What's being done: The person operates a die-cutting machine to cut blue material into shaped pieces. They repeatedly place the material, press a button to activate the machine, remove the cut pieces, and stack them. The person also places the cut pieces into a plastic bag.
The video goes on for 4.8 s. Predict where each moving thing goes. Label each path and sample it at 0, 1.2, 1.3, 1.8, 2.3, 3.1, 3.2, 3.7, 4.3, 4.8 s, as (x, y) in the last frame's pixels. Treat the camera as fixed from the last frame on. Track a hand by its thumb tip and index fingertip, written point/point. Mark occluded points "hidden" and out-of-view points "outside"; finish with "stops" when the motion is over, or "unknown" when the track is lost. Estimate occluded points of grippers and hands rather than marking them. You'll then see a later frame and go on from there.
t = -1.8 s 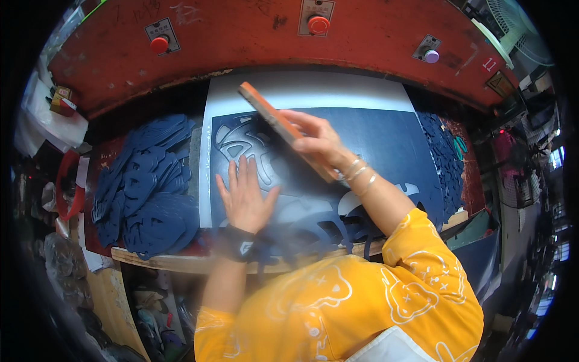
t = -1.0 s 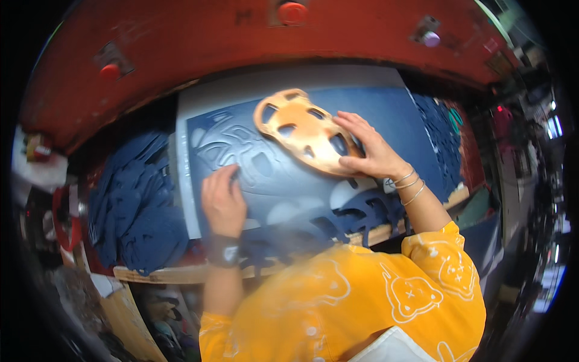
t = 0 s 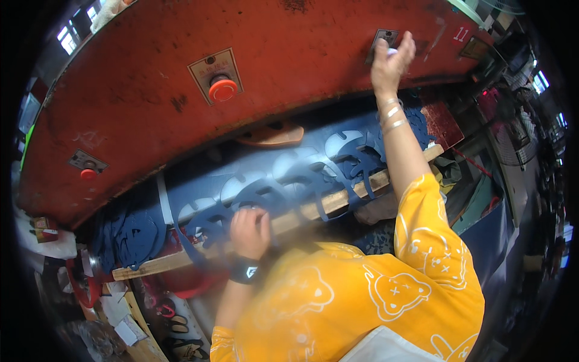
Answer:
orange cutting die: (270, 135) (270, 135) (270, 135) (239, 121) (287, 92) (311, 107) (312, 107) (334, 109) hidden hidden
left hand: (264, 215)/(261, 215) (264, 213)/(257, 225) (265, 214)/(257, 225) (252, 138)/(221, 131) (270, 158)/(242, 130) (238, 188)/(237, 179) (247, 206)/(247, 201) (271, 210)/(266, 212) (268, 211)/(261, 214) (273, 221)/(268, 225)
right hand: (379, 46)/(411, 39) (349, 198)/(353, 187) (350, 175)/(359, 176) (259, 152)/(246, 121) (301, 102)/(287, 92) (355, 133)/(356, 114) (354, 133)/(355, 115) (352, 37)/(381, 20) (357, 192)/(360, 179) (358, 204)/(363, 186)

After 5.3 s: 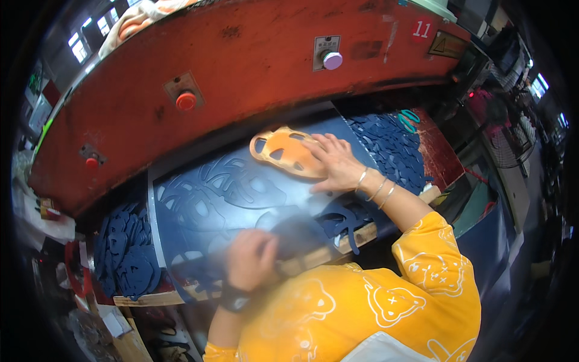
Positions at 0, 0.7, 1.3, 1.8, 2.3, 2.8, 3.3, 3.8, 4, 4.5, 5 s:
orange cutting die: (289, 151) (307, 154) (385, 147) (401, 165) stops
stack of blue cut pieces: hidden hidden (310, 185) (295, 179) (216, 143) (254, 218) (252, 221) (197, 194) (183, 187) (138, 121) (119, 142)
left hand: (273, 241)/(270, 239) (303, 171)/(306, 177) (310, 208)/(301, 197) (303, 187)/(300, 158) (191, 160)/(191, 148) (262, 235)/(275, 207) (278, 250)/(280, 217) (197, 192)/(189, 174) (162, 177)/(161, 164) (114, 114)/(118, 98) (85, 150)/(89, 134)
right hand: (315, 186)/(306, 142) (318, 163)/(300, 145) (387, 159)/(384, 137) (369, 175)/(363, 159) (324, 167)/(319, 161) (342, 172)/(341, 167) (331, 160)/(332, 150) (220, 217)/(224, 195) (232, 207)/(227, 197) (218, 192)/(217, 175) (188, 168)/(196, 161)

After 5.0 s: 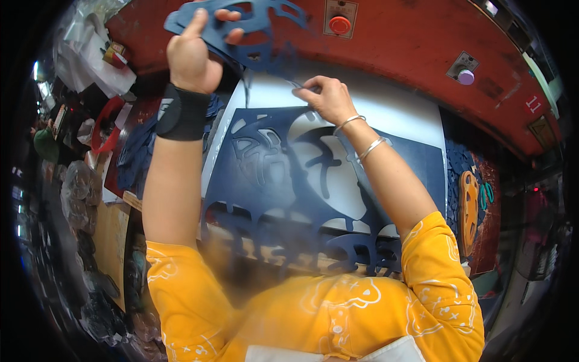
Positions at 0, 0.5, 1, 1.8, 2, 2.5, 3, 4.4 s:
large blue material sheet: (321, 190) (321, 190) (321, 190) (321, 190) (321, 190) (321, 190) (322, 184) outside
stack of blue cut pieces: (237, 29) (263, 167) (218, 127) (171, 89) (126, 74) (166, 139) stops
left hand: (190, 19)/(201, 5) (262, 182)/(285, 157) (220, 127)/(219, 103) (134, 85)/(137, 78) (92, 74)/(100, 65) (193, 166)/(173, 145) (211, 135)/(208, 122) (430, 291)/(439, 293)
right hand: (297, 93)/(305, 90) (328, 160)/(327, 143) (322, 162)/(321, 149) (303, 173)/(299, 167) (322, 179)/(318, 175) (414, 196)/(414, 183) (426, 233)/(452, 218) (256, 353)/(262, 353)

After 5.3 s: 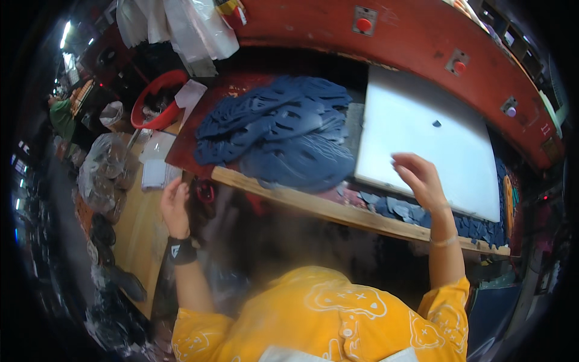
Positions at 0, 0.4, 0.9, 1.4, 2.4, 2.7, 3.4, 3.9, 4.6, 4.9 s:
stack of blue cut pieces: (262, 122) (262, 122) (270, 118) (268, 112) (169, 69) (256, 112) (198, 87) (234, 124) (149, 107) (136, 108)
left hand: (180, 188)/(179, 179) (259, 95)/(267, 81) (265, 99)/(283, 92) (268, 92)/(284, 85) (181, 43)/(184, 33) (258, 97)/(276, 91) (191, 70)/(190, 60) (224, 110)/(243, 102) (134, 83)/(139, 78) (150, 83)/(153, 85)
right hand: (401, 170)/(394, 160) (290, 108)/(303, 94) (318, 126)/(326, 111) (322, 145)/(323, 136) (325, 147)/(327, 140) stops

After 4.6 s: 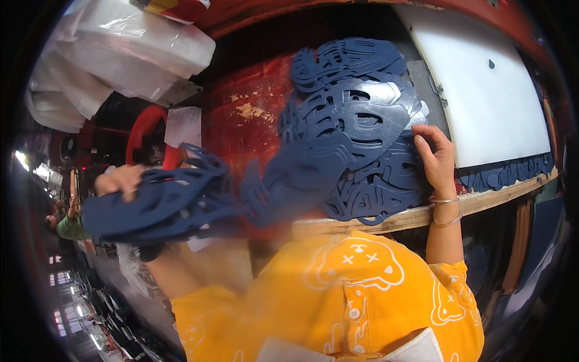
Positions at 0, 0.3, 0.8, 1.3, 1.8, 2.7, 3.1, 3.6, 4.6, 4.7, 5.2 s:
stack of blue cut pieces: (156, 204) (145, 232) (295, 191) (362, 145) (255, 132) (231, 166) (239, 171) (224, 170) (225, 166) (224, 158) (218, 179)
left hand: (112, 204)/(113, 193) (136, 201)/(141, 196) (266, 187)/(277, 163) (351, 118)/(373, 105) (225, 118)/(226, 93) (225, 190)/(208, 161) (230, 205)/(206, 158) (220, 193)/(195, 164) (207, 170)/(199, 153) (207, 167)/(200, 151) (222, 205)/(202, 173)
right hand: (417, 138)/(414, 129) (416, 139)/(413, 130) (414, 140)/(412, 130) (413, 142)/(411, 132) (363, 180)/(391, 105) (257, 169)/(235, 133) (273, 185)/(255, 119) (255, 180)/(233, 125) (253, 236)/(250, 230) (258, 257)/(256, 251) (247, 177)/(206, 135)

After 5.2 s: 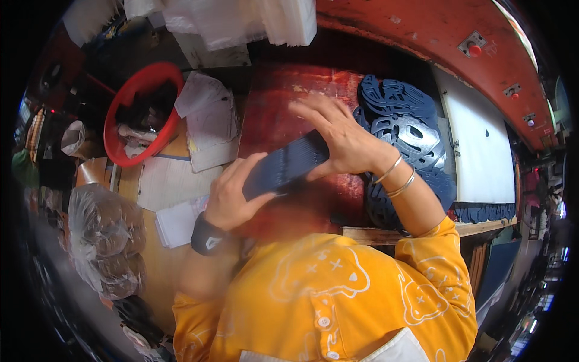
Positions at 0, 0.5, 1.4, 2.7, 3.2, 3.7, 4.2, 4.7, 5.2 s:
clear plastic bag: hidden hidden hidden outside outside (131, 226) (191, 351) outside outside
left hand: (268, 197)/(260, 152) (247, 198)/(230, 154) (255, 178)/(247, 147) (220, 0)/(197, 1) (171, 5)/(166, 22) (235, 236)/(217, 233) (190, 359)/(176, 351) outside outside
right hand: (315, 172)/(294, 112) (326, 185)/(321, 128) (332, 161)/(333, 127) (417, 159)/(412, 151) (409, 150)/(404, 141) (130, 192)/(105, 159) (220, 355)/(205, 358) (169, 358)/(168, 357) (175, 337)/(177, 333)

